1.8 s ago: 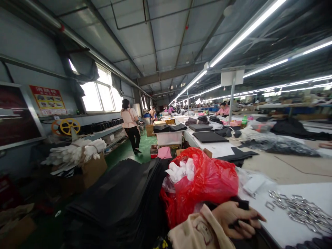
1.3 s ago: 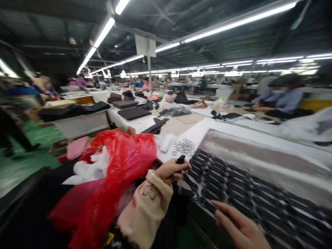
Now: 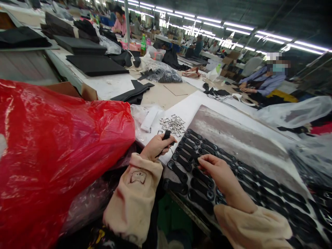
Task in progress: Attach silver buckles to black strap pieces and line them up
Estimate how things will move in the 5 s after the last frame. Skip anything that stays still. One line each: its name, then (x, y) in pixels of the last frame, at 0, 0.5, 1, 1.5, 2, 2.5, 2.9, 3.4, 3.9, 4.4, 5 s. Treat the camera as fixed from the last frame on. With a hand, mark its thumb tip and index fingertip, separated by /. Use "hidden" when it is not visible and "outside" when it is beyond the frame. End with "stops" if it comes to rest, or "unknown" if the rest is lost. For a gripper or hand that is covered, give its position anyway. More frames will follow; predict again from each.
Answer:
bunch of black fabric strips: (166, 136) (174, 137) (173, 136) (177, 135) (180, 138) (180, 140) (181, 141) (178, 138) (179, 138) (179, 140) (177, 138)
small black fabric strip: (197, 160) (199, 150) (217, 158) (192, 140) (188, 140) (188, 140) (188, 141) (189, 141) (189, 141) hidden hidden
small black fabric strip: hidden hidden hidden hidden hidden hidden hidden hidden hidden (183, 140) (193, 136)
left hand: (177, 137)/(176, 142) (182, 141)/(180, 144) (181, 140)/(180, 142) (181, 138)/(183, 138) (182, 141)/(186, 139) (178, 142)/(186, 139) (177, 144)/(187, 140) (179, 141)/(185, 138) (180, 141)/(185, 140) (178, 143)/(185, 140) (177, 140)/(182, 138)
right hand: (198, 159)/(199, 162) (200, 150)/(201, 153) (218, 158)/(218, 159) (193, 141)/(194, 145) (190, 142)/(191, 144) (190, 142)/(192, 145) (190, 143)/(193, 145) (200, 142)/(193, 140) (200, 147)/(192, 146) (185, 142)/(181, 136) (196, 136)/(197, 139)

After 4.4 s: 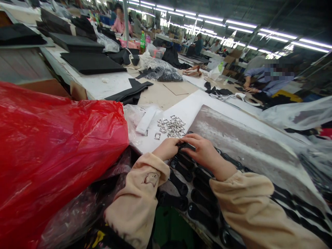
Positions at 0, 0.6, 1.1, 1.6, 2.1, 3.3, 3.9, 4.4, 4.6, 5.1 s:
bunch of black fabric strips: (179, 144) (176, 142) (176, 143) (176, 144) (176, 144) (178, 141) (178, 137) (179, 138) (178, 138) (177, 137)
small black fabric strip: (184, 145) (194, 140) (191, 140) (191, 140) (191, 141) hidden hidden hidden hidden hidden
left hand: (178, 147)/(186, 144) (177, 144)/(182, 142) (176, 145)/(181, 143) (177, 146)/(182, 144) (178, 146)/(183, 145) (179, 145)/(186, 139) (185, 138)/(185, 140) (185, 134)/(185, 135) (184, 135)/(180, 139) (183, 133)/(181, 134)
right hand: (186, 147)/(181, 140) (198, 140)/(199, 143) (194, 141)/(197, 145) (194, 142)/(197, 146) (194, 140)/(199, 144) (182, 143)/(178, 139) (187, 139)/(187, 138) (186, 136)/(187, 141) (184, 135)/(187, 143) (182, 138)/(184, 139)

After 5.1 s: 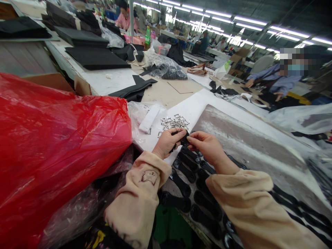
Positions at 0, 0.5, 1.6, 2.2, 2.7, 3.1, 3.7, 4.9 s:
small black fabric strip: hidden hidden (187, 135) (207, 134) (200, 134) (198, 135) (199, 136) (201, 137)
left hand: (188, 132)/(186, 133) (186, 130)/(180, 132) (187, 131)/(179, 135) (182, 127)/(174, 130) (183, 127)/(175, 131) (184, 128)/(176, 131) (184, 128)/(177, 132) (187, 130)/(179, 133)
right hand: (187, 137)/(189, 139) (193, 134)/(193, 137) (186, 137)/(189, 138) (206, 134)/(210, 136) (200, 135)/(202, 137) (199, 136)/(200, 138) (199, 136)/(204, 139) (210, 137)/(205, 134)

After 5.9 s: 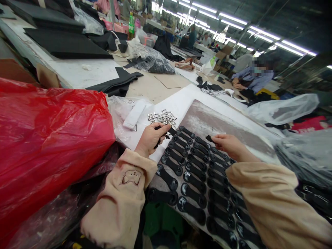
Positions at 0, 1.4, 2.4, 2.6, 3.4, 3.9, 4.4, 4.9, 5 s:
small black fabric strip: (210, 139) (201, 142) stops
right hand: (208, 136)/(212, 140) (200, 139)/(205, 144) (216, 145)/(208, 142) (214, 147)/(206, 145) (206, 145)/(203, 145) (206, 145)/(204, 144) (207, 146)/(199, 146) (216, 148)/(207, 144) (214, 150)/(204, 145)

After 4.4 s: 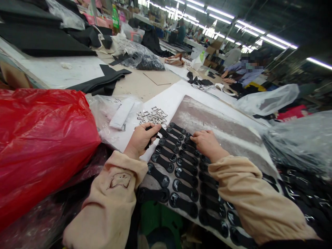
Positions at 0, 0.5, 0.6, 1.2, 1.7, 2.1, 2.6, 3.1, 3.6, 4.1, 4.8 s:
bunch of black fabric strips: (159, 130) (159, 129) (158, 130) (145, 125) (141, 125) (142, 126) (146, 129) (192, 192) (169, 173) (159, 166) (161, 167)
black strap piece with rounded ends: (154, 195) (154, 195) (154, 195) (154, 195) (146, 194) (151, 193) (151, 191) (159, 195) stops
small black fabric strip: hidden hidden hidden hidden hidden hidden hidden (215, 206) (207, 156) (194, 142) (191, 143)
left hand: (162, 127)/(156, 131) (161, 126)/(155, 130) (161, 126)/(154, 130) (147, 119)/(141, 125) (142, 118)/(136, 124) (145, 120)/(138, 126) (149, 125)/(142, 129) (209, 195)/(199, 196) (186, 172)/(178, 175) (175, 164)/(169, 169) (176, 165)/(170, 170)
right hand: (198, 142)/(190, 141) (206, 143)/(197, 139) (204, 144)/(195, 141) (165, 188)/(160, 178) (149, 194)/(148, 192) (151, 185)/(151, 191) (160, 183)/(158, 180) (207, 205)/(198, 194) (207, 156)/(206, 159) (195, 143)/(197, 147) (193, 143)/(196, 147)

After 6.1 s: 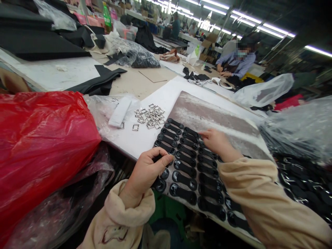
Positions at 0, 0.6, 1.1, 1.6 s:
bunch of black fabric strips: (158, 158) (161, 157) (159, 156) (168, 159)
left hand: (173, 155)/(168, 161) (174, 153)/(171, 159) (173, 151)/(171, 157) (172, 149)/(172, 155)
right hand: (203, 136)/(198, 134) (203, 137)/(197, 133) (195, 141)/(188, 135) (173, 165)/(172, 158)

